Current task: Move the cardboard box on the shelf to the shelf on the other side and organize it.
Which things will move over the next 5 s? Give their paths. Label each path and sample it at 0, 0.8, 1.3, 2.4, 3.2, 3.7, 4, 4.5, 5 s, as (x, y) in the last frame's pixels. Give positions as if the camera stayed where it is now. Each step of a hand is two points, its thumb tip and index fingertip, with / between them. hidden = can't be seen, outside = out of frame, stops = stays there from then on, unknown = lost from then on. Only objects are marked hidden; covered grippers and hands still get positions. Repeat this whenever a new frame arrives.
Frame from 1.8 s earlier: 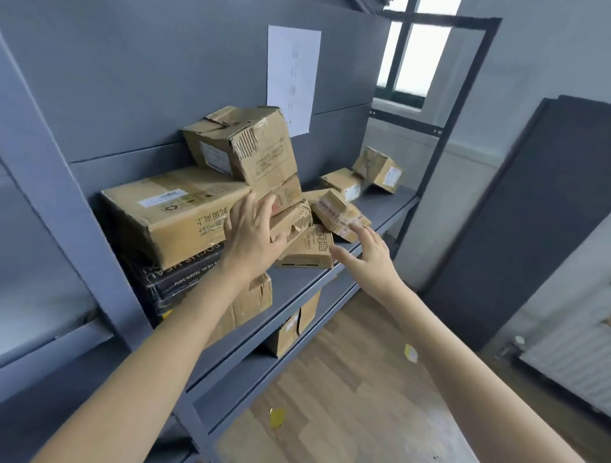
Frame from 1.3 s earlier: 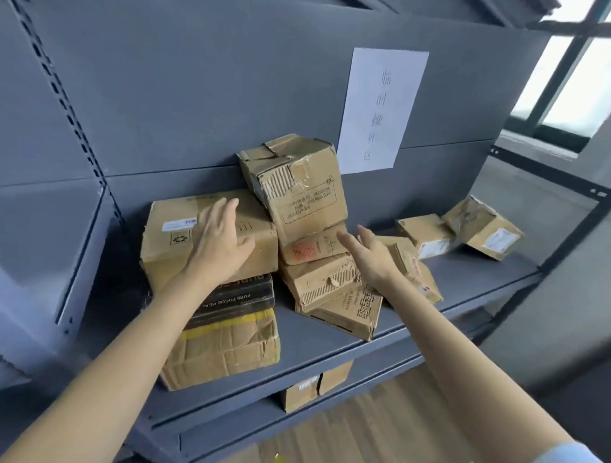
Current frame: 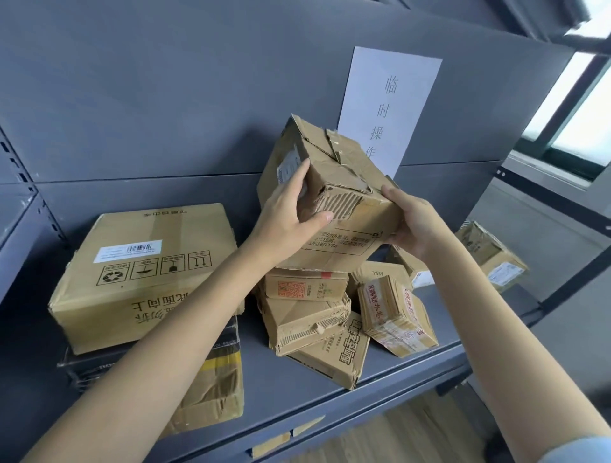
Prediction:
battered cardboard box with torn corner: (327, 196) (345, 185) (370, 204) (353, 200) (411, 310) outside outside outside hidden
flat square cardboard box with handling symbols: (148, 272) (148, 272) (148, 272) (163, 280) (213, 305) outside outside hidden hidden
left hand: (331, 212)/(309, 154) (367, 230)/(371, 159) (318, 238)/(313, 201) (110, 290)/(99, 299) (113, 396)/(100, 355) outside outside unknown
right hand: (378, 190)/(375, 198) (406, 209)/(382, 220) (422, 250)/(401, 251) (401, 241)/(401, 241) (464, 368)/(465, 353) outside outside outside unknown

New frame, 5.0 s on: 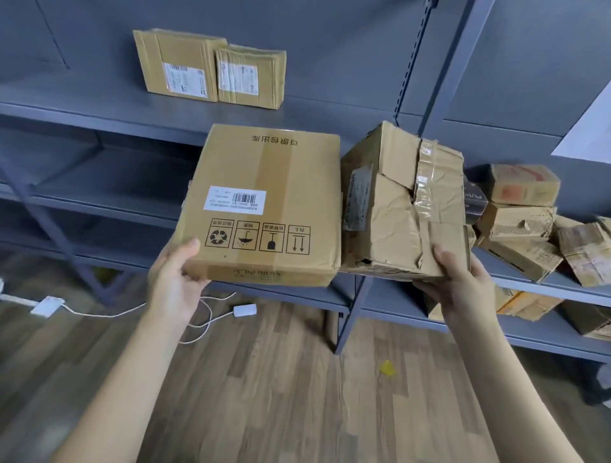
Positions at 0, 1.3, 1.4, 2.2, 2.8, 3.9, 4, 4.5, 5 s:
battered cardboard box with torn corner: (404, 203) (312, 81) (321, 88) (198, 37) stops
flat square cardboard box with handling symbols: (263, 203) (177, 68) (178, 66) (149, 69) (164, 48) (198, 61) (200, 62) (195, 57) (183, 61)
left hand: (198, 242)/(196, 229) (137, 108)/(138, 93) (141, 105)/(142, 90) (129, 85)/(134, 77) (148, 54)/(134, 18) (168, 74)/(158, 49) (175, 82)/(162, 56) (160, 73)/(152, 56) (152, 70)/(156, 66)
right hand: (436, 247)/(436, 241) (351, 106)/(350, 111) (358, 110)/(360, 117) (202, 92)/(228, 85) (203, 61)/(224, 54) (261, 91)/(252, 68) (259, 85)/(249, 66) (242, 82)/(264, 70) (224, 104)/(240, 93)

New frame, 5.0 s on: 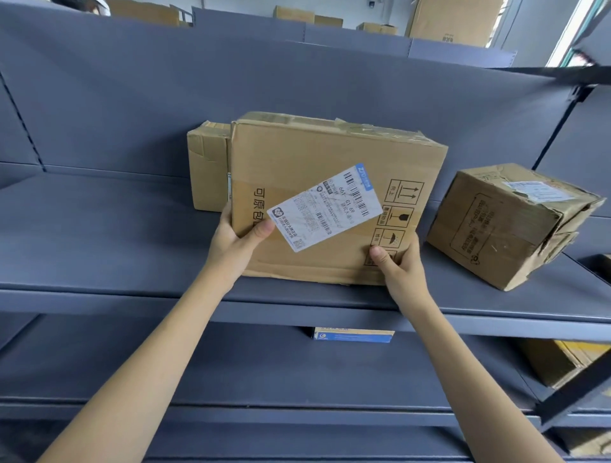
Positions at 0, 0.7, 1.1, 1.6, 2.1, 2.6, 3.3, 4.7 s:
flat square cardboard box with handling symbols: (332, 200) (306, 192) (290, 137) (287, 43) (284, 69) (282, 75) stops
left hand: (283, 223)/(253, 196) (260, 218)/(238, 200) (210, 153)/(196, 140) (172, 35)/(171, 35) (210, 62)/(205, 63) (218, 79)/(213, 75) (210, 73)/(205, 72) (219, 155)/(203, 111)
right hand: (369, 249)/(386, 226) (350, 238)/(365, 215) (329, 181)/(344, 164) (296, 81)/(316, 74) (304, 95)/(317, 86) (302, 101)/(325, 91) (299, 104)/(321, 90) (282, 154)/(331, 110)

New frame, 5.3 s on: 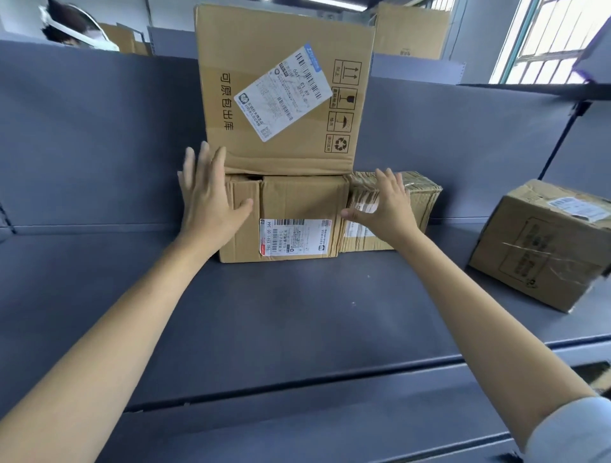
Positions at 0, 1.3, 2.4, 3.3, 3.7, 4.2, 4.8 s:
battered cardboard box with torn corner: (542, 243) (562, 239) (581, 209) (594, 235) (610, 210) (567, 229) (518, 222)
left hand: (247, 197)/(219, 148) (518, 178)/(482, 173) (549, 182)/(521, 171) (594, 195)/(556, 171) (578, 238)/(525, 189) (509, 235)/(515, 193) (452, 238)/(478, 194)
right hand: (340, 210)/(378, 166) outside outside outside outside (565, 271)/(607, 264) (531, 230)/(551, 185)

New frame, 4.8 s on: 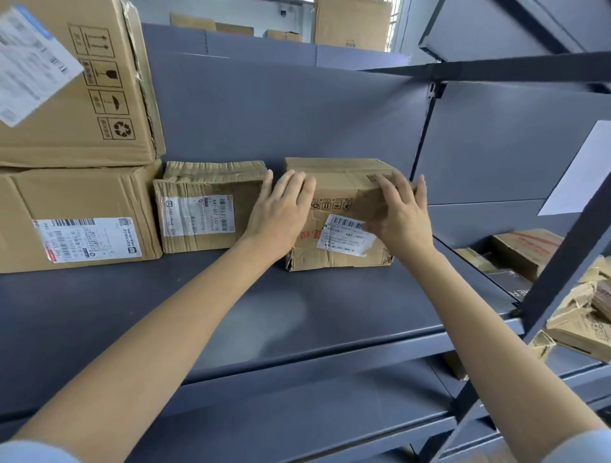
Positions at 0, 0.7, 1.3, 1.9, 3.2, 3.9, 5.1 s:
battered cardboard box with torn corner: (339, 214) (322, 202) (328, 202) (315, 202) stops
left hand: (282, 234)/(300, 184) (273, 207)/(284, 171) (298, 214)/(302, 161) (449, 276)/(456, 248) outside (557, 277)/(550, 261) (533, 248)/(526, 256)
right hand: (366, 222)/(380, 172) (347, 210)/(361, 170) (354, 218)/(388, 179) (511, 306)/(538, 272) outside outside (577, 239)/(562, 255)

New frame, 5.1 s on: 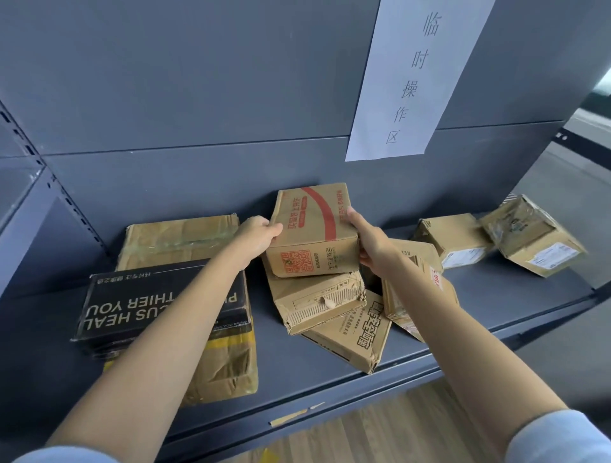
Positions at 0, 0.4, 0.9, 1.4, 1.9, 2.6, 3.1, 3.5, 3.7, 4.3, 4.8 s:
cardboard box with red stripe and red print: (312, 229) (331, 183) (326, 201) (355, 236) (349, 243) (237, 340) outside hidden hidden hidden hidden
small cardboard box with red-lettered white tape: (420, 301) (420, 301) (420, 301) (428, 293) (438, 277) (378, 349) outside hidden hidden hidden hidden
left hand: (280, 224)/(279, 234) (310, 204)/(294, 190) (310, 226)/(294, 209) (341, 262)/(328, 239) (338, 271)/(323, 245) (216, 439)/(197, 347) unknown
right hand: (343, 209)/(336, 231) (372, 206)/(355, 204) (418, 237)/(403, 242) (444, 301)/(407, 327) (456, 288)/(429, 292) (424, 352)/(371, 326) outside unknown

